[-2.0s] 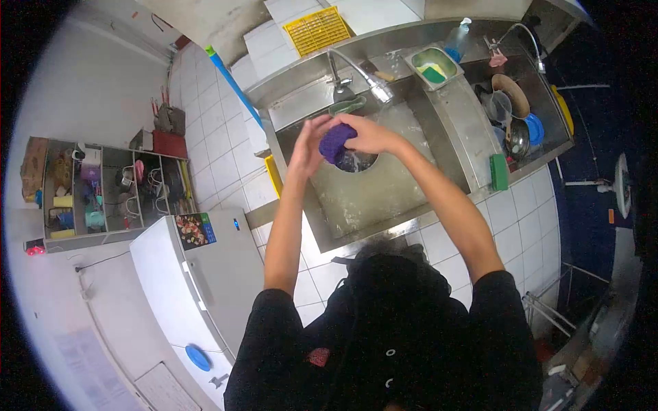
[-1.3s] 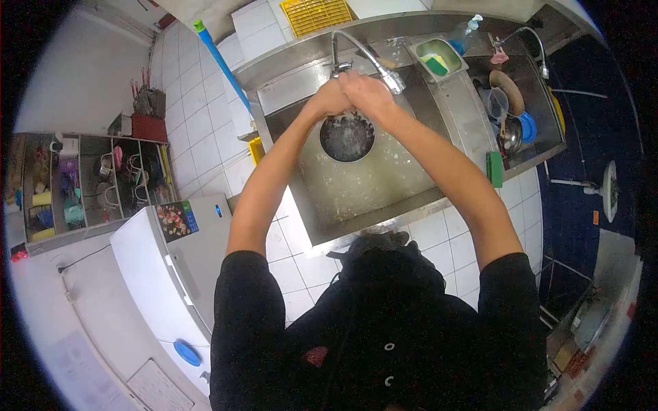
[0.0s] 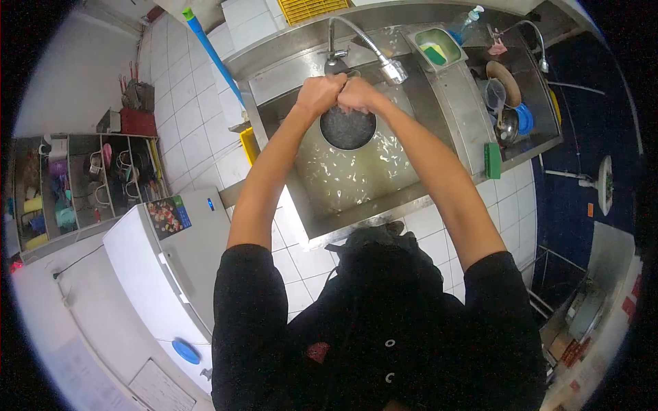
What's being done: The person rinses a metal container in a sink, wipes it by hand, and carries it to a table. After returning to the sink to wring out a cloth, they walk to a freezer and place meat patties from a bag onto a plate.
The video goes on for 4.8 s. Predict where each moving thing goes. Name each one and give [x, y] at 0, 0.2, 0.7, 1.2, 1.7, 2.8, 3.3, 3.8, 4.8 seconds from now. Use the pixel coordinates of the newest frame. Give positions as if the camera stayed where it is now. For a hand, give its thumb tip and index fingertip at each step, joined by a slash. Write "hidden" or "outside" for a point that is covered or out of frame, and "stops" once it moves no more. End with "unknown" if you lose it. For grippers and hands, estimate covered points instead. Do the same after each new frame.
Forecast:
purple cloth: hidden hidden [385, 167] [480, 201] [469, 190] [385, 188] [414, 192] [473, 223] [505, 303]
left hand: [346, 99]/[337, 83] [348, 101]/[342, 83] [374, 165]/[370, 159] [465, 198]/[466, 175] [459, 172]/[470, 170] [364, 166]/[378, 166] [404, 173]/[422, 162] [466, 212]/[461, 216] [511, 279]/[513, 278]
right hand: [345, 106]/[348, 107] [348, 106]/[351, 107] [396, 170]/[395, 157] [507, 193]/[502, 190] [501, 175]/[503, 166] [402, 194]/[393, 190] [415, 197]/[417, 189] [495, 215]/[478, 208] [496, 326]/[494, 324]

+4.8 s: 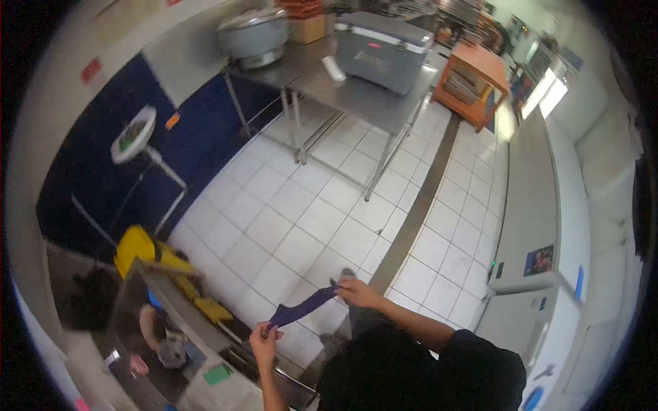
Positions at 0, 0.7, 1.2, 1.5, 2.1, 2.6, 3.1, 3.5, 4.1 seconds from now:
purple cloth: [302, 307] [385, 117] [384, 114] [393, 120] hidden hidden hidden hidden hidden
left hand: [274, 328]/[272, 324] [360, 93]/[352, 85] [394, 117]/[389, 104] [400, 119]/[396, 106] [450, 266]/[446, 265] [522, 364]/[517, 364] [526, 402]/[523, 402] [539, 392]/[534, 388] [519, 395]/[514, 391]
right hand: [335, 292]/[336, 289] [412, 113]/[410, 116] [448, 274]/[449, 288] [388, 276]/[373, 287] [445, 347]/[443, 354] outside outside outside unknown

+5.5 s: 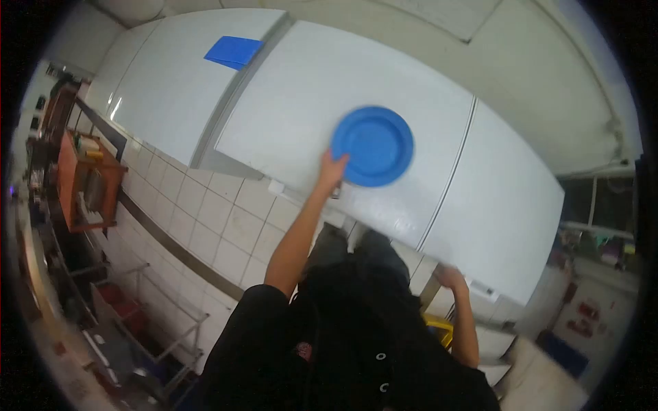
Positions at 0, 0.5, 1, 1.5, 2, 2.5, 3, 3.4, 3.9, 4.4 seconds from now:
blue plastic plate: [372, 146] [215, 246] [274, 258] [423, 212] [477, 234] [489, 232] stops
metal meat mallet: [336, 189] [224, 301] [273, 308] [381, 206] [459, 206] [471, 199] stops
white freezer lid: [344, 128] [346, 126] [441, 39] [414, 40] [416, 10] stops
clear bag of meat patties: hidden hidden [295, 110] [295, 110] [295, 110] [295, 110] [297, 111] [292, 102] [337, 116] [437, 238]
left hand: [348, 155]/[344, 148] [208, 268]/[202, 260] [259, 277]/[256, 270] [398, 205]/[400, 193] [469, 217]/[458, 212] [466, 216]/[467, 205] [283, 118]/[284, 122] [285, 91]/[284, 96] [377, 106]/[379, 114] [451, 233]/[458, 226]
right hand: [430, 274]/[435, 268] [314, 224]/[316, 206] outside outside [473, 260]/[471, 256] [429, 281]/[428, 276] [404, 257]/[406, 255] [318, 141]/[334, 119] [347, 129]/[363, 119] [463, 259]/[466, 249]

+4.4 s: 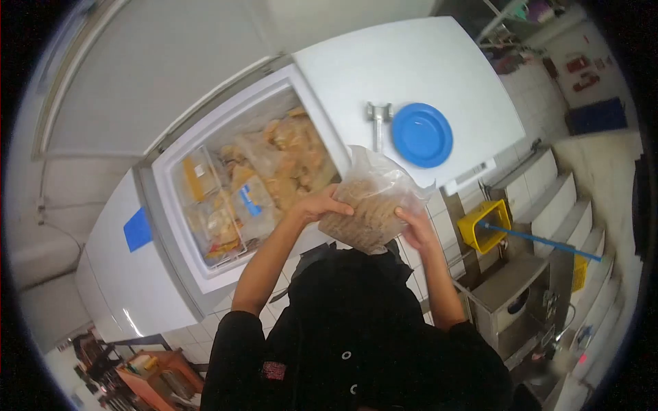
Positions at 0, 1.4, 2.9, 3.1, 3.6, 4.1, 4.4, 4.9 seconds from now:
clear bag of meat patties: [370, 206] [432, 173] [438, 169] [438, 170] [437, 169] [440, 173] [440, 175] [441, 170]
left hand: [354, 214]/[365, 189] [427, 141]/[431, 153] [437, 155]/[435, 161] [434, 155]/[432, 164] [430, 148]/[432, 158] [435, 149]/[433, 159] [438, 148]/[436, 158] [443, 147]/[441, 160]
right hand: [398, 210]/[399, 190] [434, 139]/[428, 148] [444, 151]/[439, 157] [438, 153]/[432, 157] [434, 149]/[432, 155] [440, 147]/[445, 157] [442, 150]/[447, 157] [452, 139]/[457, 151]

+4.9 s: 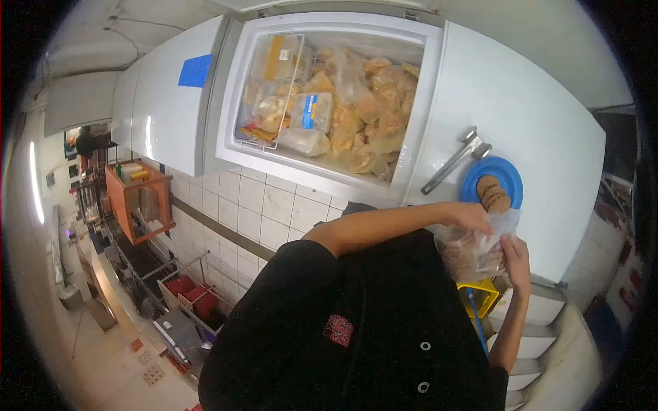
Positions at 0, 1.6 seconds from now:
white freezer lid: [344, 4] outside
clear bag of meat patties: [473, 247] [227, 110]
left hand: [493, 235]/[482, 239] [265, 253]/[271, 252]

